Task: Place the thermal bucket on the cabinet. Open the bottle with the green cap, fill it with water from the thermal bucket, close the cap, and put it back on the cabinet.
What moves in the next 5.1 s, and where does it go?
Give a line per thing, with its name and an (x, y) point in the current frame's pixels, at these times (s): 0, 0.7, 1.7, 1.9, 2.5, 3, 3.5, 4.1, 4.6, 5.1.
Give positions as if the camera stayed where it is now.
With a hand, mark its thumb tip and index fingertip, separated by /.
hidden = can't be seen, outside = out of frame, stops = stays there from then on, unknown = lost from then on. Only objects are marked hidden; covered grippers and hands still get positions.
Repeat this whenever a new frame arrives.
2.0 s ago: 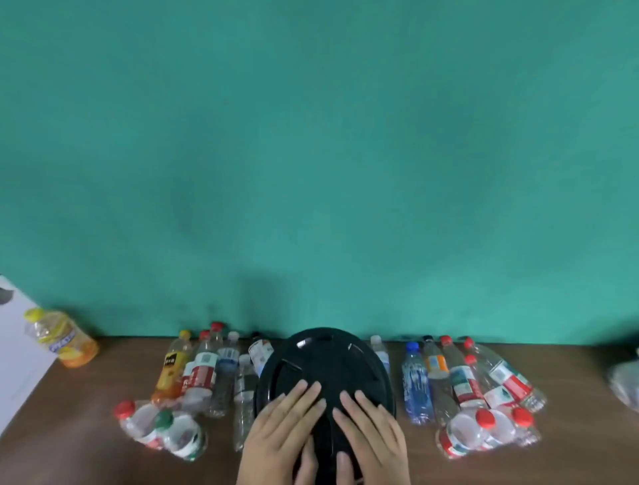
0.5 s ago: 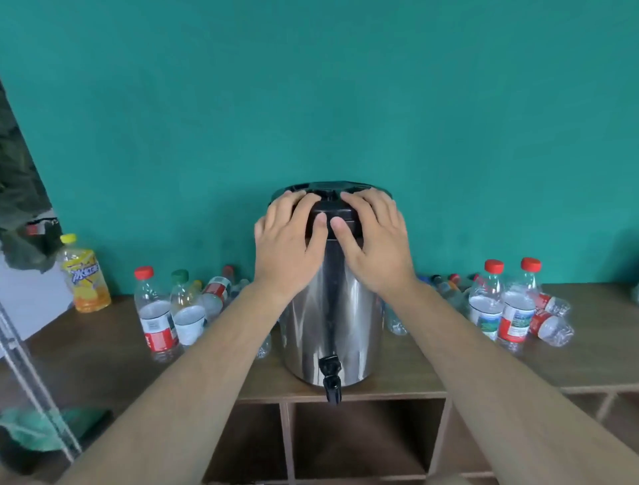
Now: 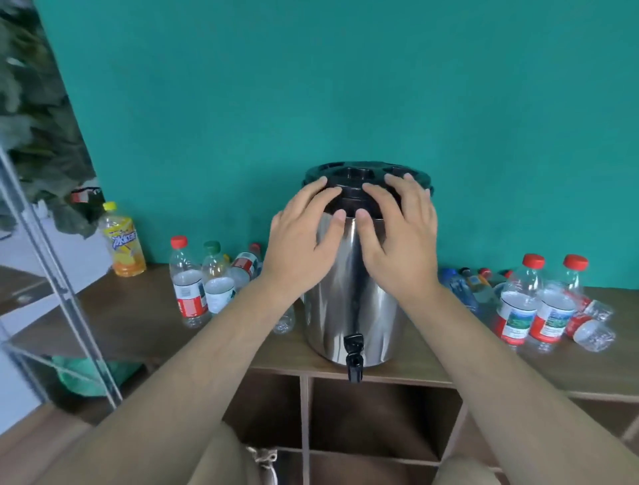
clear bottle with green label: (219, 286) (219, 286) (322, 445) (328, 422) (328, 434) (321, 430) (337, 432) (341, 426) (353, 424) (354, 422)
green bottle cap: (212, 247) (212, 247) hidden hidden (387, 408) (422, 394) (426, 368) hidden hidden hidden
black tap lever: (353, 343) (353, 343) (353, 343) (353, 343) (353, 343) (353, 343) (353, 343) (353, 343) (353, 342) (355, 356)
left hand: (338, 210)/(337, 188) (210, 288)/(197, 271) (345, 482)/(331, 442) (349, 461)/(336, 410) (338, 475)/(339, 438) (342, 468)/(331, 421) (356, 461)/(343, 410) (361, 450)/(345, 401) (371, 449)/(353, 401) (370, 445)/(352, 398)
right hand: (366, 212)/(370, 191) (202, 250)/(211, 229) (378, 400)/(386, 447) (387, 398)/(394, 445) (380, 413)/(384, 417) (412, 400)/(423, 386) (421, 370)/(430, 355) (388, 344)/(378, 331) (347, 355)/(347, 349) (371, 355)/(355, 355)

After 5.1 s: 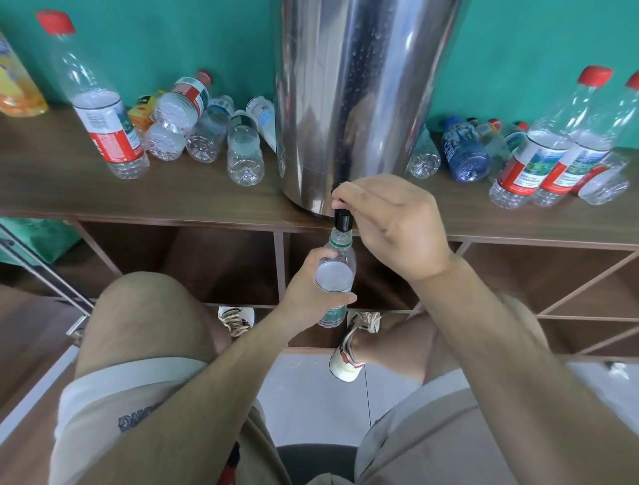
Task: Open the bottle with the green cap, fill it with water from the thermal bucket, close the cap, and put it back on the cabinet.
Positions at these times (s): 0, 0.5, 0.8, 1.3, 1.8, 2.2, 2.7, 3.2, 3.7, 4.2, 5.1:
black tap lever: (349, 194) (351, 212) (354, 215) (356, 215) (355, 215) (358, 212) stops
left hand: (354, 296)/(335, 253) (358, 290)/(337, 253) (361, 284)/(337, 254) (356, 290)/(333, 247) (360, 287)/(335, 246) (356, 287)/(334, 244) (357, 288)/(334, 245) (358, 289)/(335, 246) (358, 287)/(335, 245) (357, 291)/(335, 248) (354, 292)/(333, 252)
right hand: (369, 195)/(348, 193) (349, 222)/(352, 210) (344, 229)/(352, 208) (343, 226)/(351, 207) (345, 225)/(351, 208) (363, 221)/(356, 203) (370, 234)/(356, 205) (376, 230)/(360, 202) (376, 233)/(361, 202) (377, 235)/(359, 203) (372, 247)/(356, 209)

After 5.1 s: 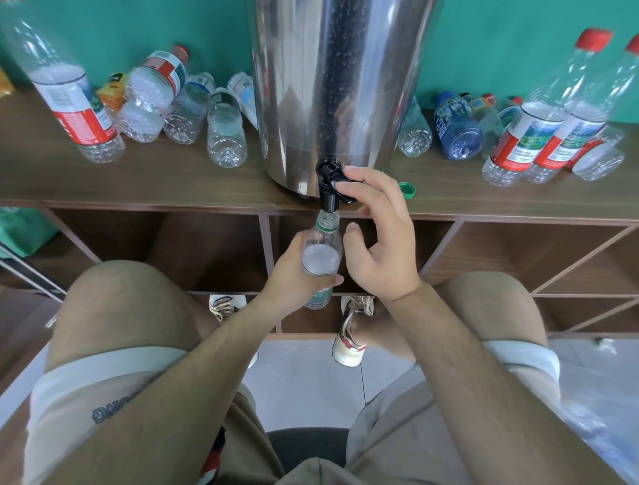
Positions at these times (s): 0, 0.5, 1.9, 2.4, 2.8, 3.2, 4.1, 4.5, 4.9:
right hand: (360, 228)/(342, 187) (360, 227)/(340, 185) (373, 228)/(341, 184) (371, 226)/(340, 185) (367, 225)/(341, 186) (369, 227)/(341, 187) (372, 228)/(343, 183) (355, 203)/(345, 182) (359, 196)/(346, 182)

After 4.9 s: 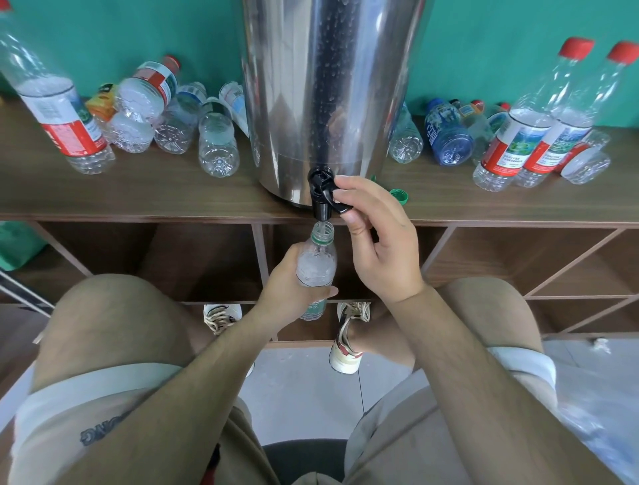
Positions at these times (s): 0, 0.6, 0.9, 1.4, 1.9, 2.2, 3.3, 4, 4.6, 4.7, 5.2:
clear bottle with green label: (316, 271) (317, 270) (318, 271) (317, 269) (317, 269) (317, 269) (318, 268) (318, 268) (327, 280) (330, 283) (338, 291)
green bottle cap: (398, 196) (398, 196) (398, 196) (398, 196) (398, 196) (398, 196) (398, 196) (398, 196) (361, 248) (362, 252) (361, 259)
black tap lever: (338, 200) (338, 200) (339, 200) (338, 200) (338, 200) (338, 200) (319, 166) (321, 159) stops
left hand: (337, 290)/(316, 248) (338, 289)/(316, 248) (338, 288)/(317, 249) (339, 287)/(316, 247) (338, 286)/(316, 247) (338, 287)/(316, 247) (339, 284)/(316, 246) (340, 285)/(318, 247) (346, 299)/(327, 259) (347, 303)/(330, 263) (347, 314)/(340, 271)
right hand: (351, 204)/(338, 190) (350, 204)/(338, 190) (350, 206)/(339, 192) (348, 205)/(337, 191) (349, 206)/(337, 190) (352, 199)/(337, 190) (342, 157)/(325, 157) (381, 198)/(413, 173) (359, 259)/(356, 235) (361, 264)/(357, 236) (370, 264)/(348, 241)

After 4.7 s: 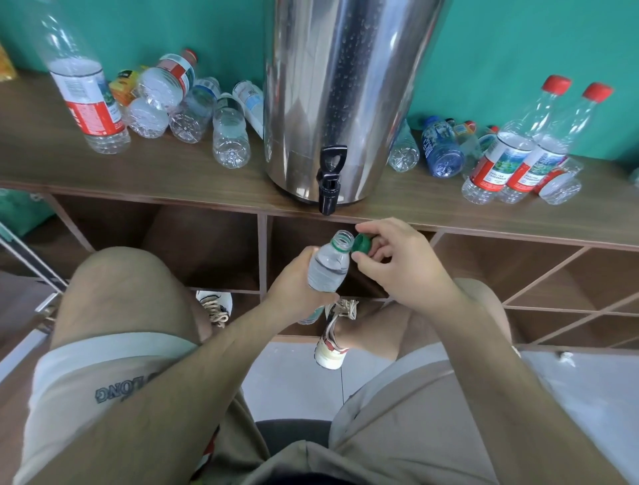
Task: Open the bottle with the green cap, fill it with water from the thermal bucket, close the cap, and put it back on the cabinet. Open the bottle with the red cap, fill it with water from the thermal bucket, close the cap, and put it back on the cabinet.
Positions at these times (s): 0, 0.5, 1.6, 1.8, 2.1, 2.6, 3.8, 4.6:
clear bottle with green label: (326, 275) (333, 282) (330, 287) (330, 289) (321, 273) (150, 159) (46, 80) (57, 91)
green bottle cap: (361, 243) (361, 248) (375, 245) (378, 245) (367, 225) (117, 39) outside outside
clear bottle with red label: (80, 83) (80, 83) (80, 83) (80, 83) (80, 83) (80, 83) (126, 103) (249, 205)
red bottle cap: outside outside outside outside outside outside outside (333, 168)
left hand: (341, 294)/(328, 257) (340, 304)/(336, 264) (344, 308)/(347, 270) (341, 310)/(348, 270) (335, 294)/(337, 247) (189, 168)/(121, 106) (85, 86)/outside (259, 238)/(242, 195)
right hand: (358, 256)/(356, 231) (366, 256)/(348, 234) (366, 220)/(397, 252) (359, 230)/(393, 253) (348, 208)/(388, 237) (86, 80)/(158, 89) outside/(92, 4) (324, 110)/(348, 196)

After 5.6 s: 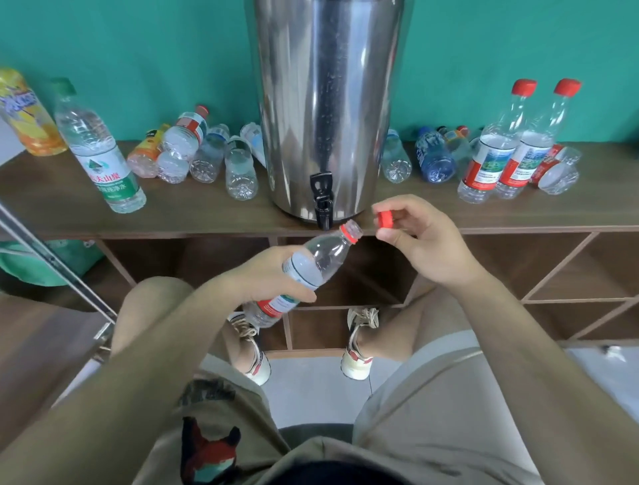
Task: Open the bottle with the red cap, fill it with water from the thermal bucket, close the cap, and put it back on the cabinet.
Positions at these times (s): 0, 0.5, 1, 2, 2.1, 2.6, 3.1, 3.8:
clear bottle with red label: (300, 274) (324, 290) (322, 281) stops
black tap lever: (321, 184) (321, 184) (321, 184) (321, 203) (321, 205) (337, 207) stops
left hand: (315, 300)/(316, 273) (338, 312)/(334, 277) (341, 299)/(328, 264) (342, 291)/(325, 257) stops
right hand: (378, 233)/(375, 210) (374, 213)/(383, 202) (342, 180)/(338, 163) (327, 214)/(316, 206) (311, 221)/(315, 208) (339, 215)/(333, 204) (353, 234)/(330, 204) (349, 230)/(330, 207)

